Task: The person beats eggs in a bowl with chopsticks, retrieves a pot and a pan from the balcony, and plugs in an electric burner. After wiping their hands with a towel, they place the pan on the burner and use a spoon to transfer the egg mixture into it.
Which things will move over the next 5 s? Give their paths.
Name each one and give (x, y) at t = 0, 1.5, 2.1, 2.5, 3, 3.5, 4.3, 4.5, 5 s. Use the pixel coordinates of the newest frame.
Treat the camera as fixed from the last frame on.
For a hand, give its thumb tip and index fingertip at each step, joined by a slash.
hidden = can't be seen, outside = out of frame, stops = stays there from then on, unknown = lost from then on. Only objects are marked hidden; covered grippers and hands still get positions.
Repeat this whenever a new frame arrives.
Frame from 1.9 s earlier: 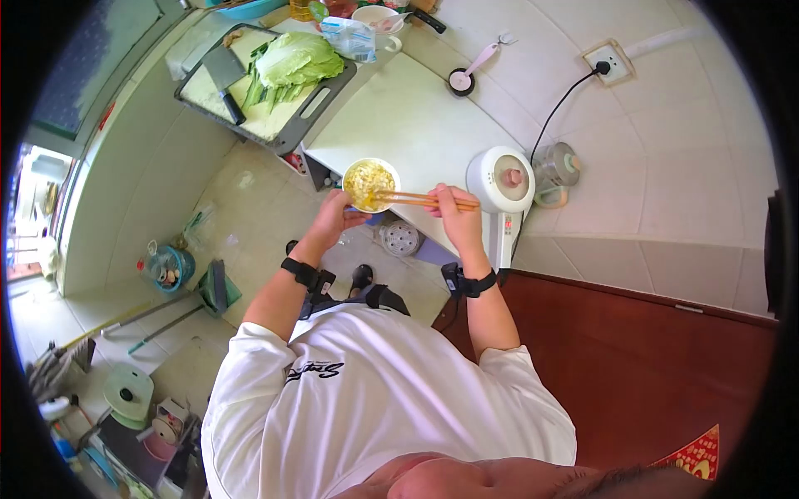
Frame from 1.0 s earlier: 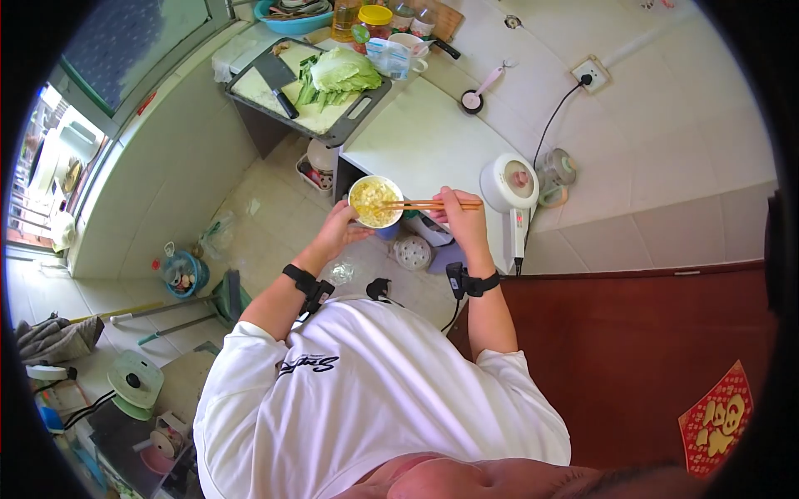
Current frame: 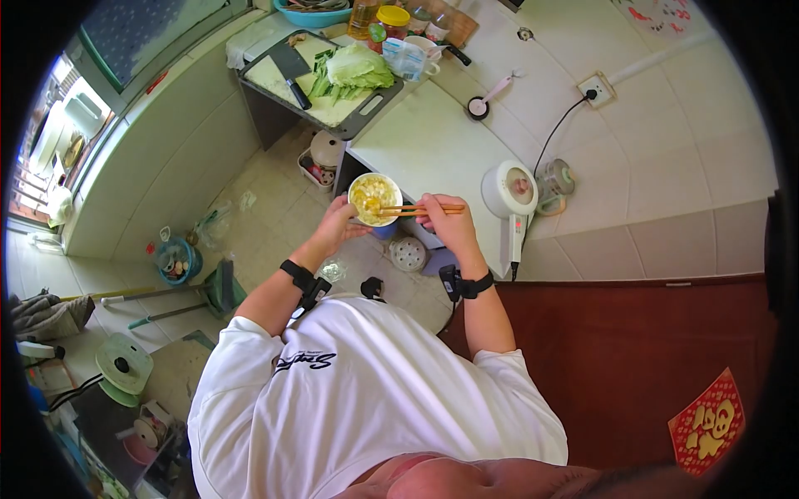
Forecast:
white bowl of egg mixture: (375, 200) (379, 195) (387, 194) (389, 193) (386, 190) (381, 192) (389, 198) stops
pair of wooden chopsticks: (419, 210) (445, 214) (433, 243) (427, 237) (425, 232) (439, 228) (444, 212) (448, 204) (464, 212)
right hand: (430, 195)/(423, 207) (476, 210)/(462, 213) (461, 235)/(449, 239) (458, 231)/(445, 235) (458, 224)/(442, 229) (471, 223)/(454, 226) (449, 209)/(450, 209) (457, 204)/(457, 204) (476, 212)/(469, 214)

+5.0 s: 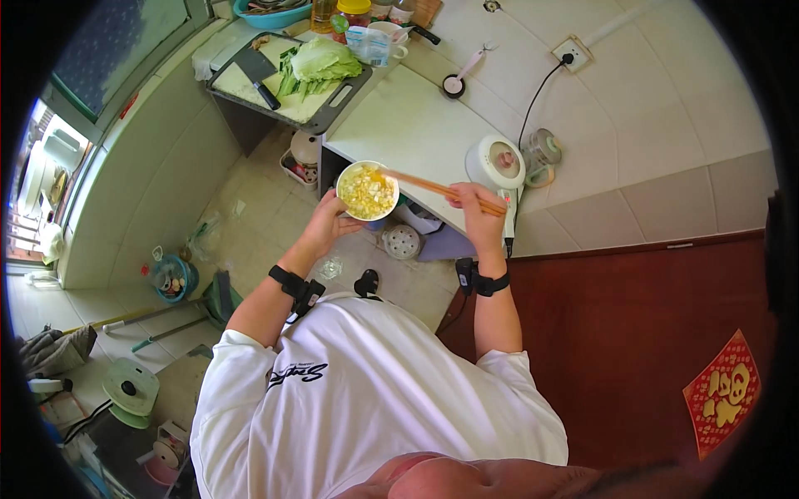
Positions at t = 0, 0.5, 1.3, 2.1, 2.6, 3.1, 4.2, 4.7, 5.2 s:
white bowl of egg mixture: (367, 191) (368, 191) (374, 194) (371, 184) (374, 193) (378, 200) stops
pair of wooden chopsticks: (442, 191) (444, 191) (424, 194) (431, 209) (433, 191) (430, 206) (431, 215) stops
left hand: (347, 202)/(352, 190) (348, 201)/(353, 189) (352, 197)/(357, 192) (348, 187)/(356, 188) (351, 194)/(358, 191) (355, 202)/(360, 198) stops
right hand: (455, 189)/(448, 192) (467, 190)/(457, 190) (433, 180)/(430, 192) (460, 191)/(448, 200) (443, 171)/(438, 186) (437, 181)/(433, 197) (442, 202)/(440, 213) (436, 199)/(432, 206) (435, 201)/(430, 210)

